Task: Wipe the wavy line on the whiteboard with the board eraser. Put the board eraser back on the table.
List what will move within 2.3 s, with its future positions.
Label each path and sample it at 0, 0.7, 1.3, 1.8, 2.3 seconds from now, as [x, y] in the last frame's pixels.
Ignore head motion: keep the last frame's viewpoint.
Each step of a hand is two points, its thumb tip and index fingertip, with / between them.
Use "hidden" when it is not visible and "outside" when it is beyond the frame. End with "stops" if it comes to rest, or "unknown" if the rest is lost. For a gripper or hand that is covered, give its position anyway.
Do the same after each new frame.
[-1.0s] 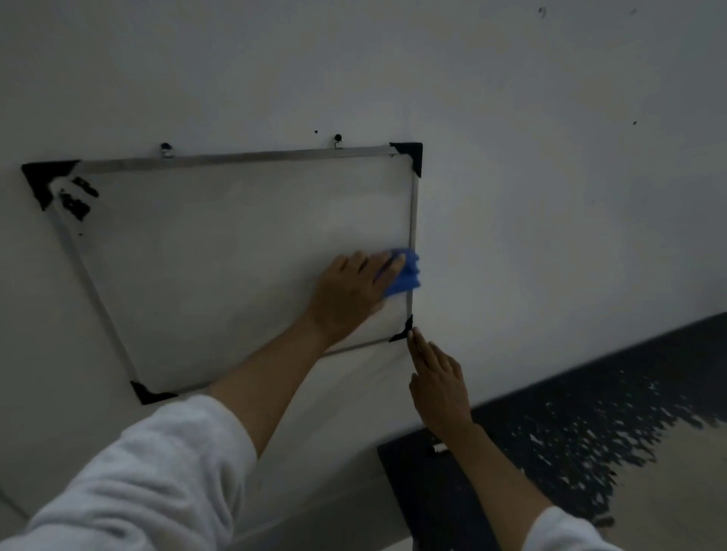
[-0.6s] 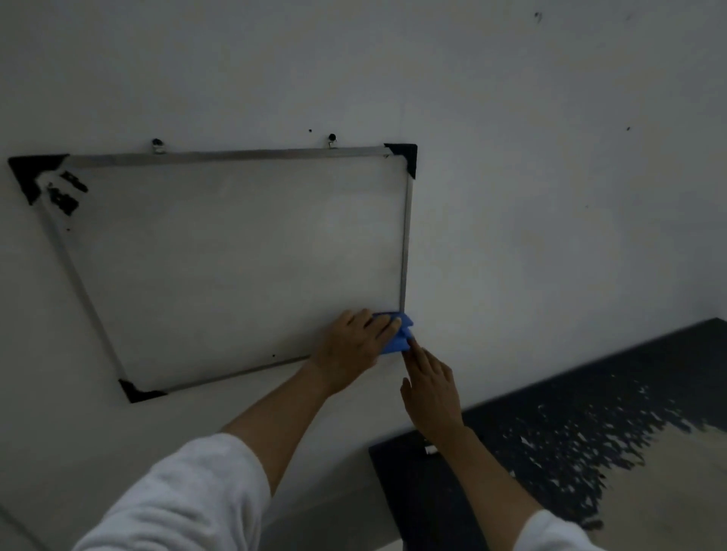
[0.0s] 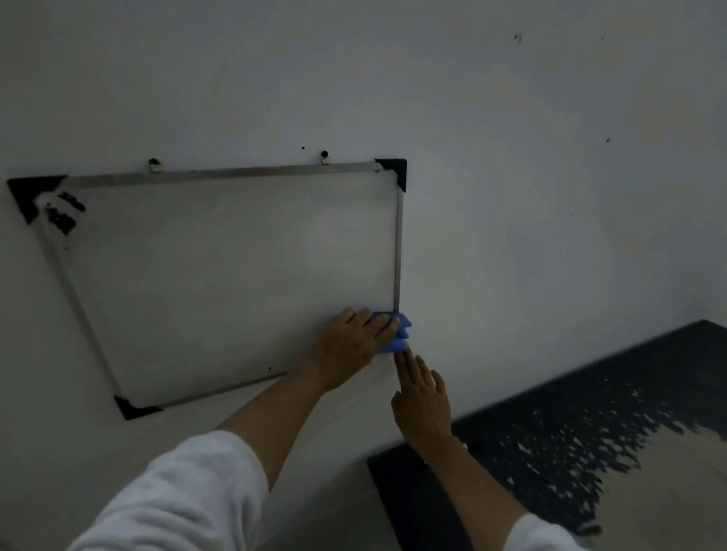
blue board eraser: [389, 332] [379, 258] [389, 325] [440, 414] [445, 472]
left hand: [365, 341]/[388, 314] [352, 276]/[374, 237] [392, 350]/[376, 309] [445, 406]/[414, 383] [445, 494]/[425, 455]
right hand: [398, 392]/[404, 346] [389, 389]/[406, 343] [412, 358]/[411, 346] [443, 432]/[448, 411] [464, 472]/[447, 441]

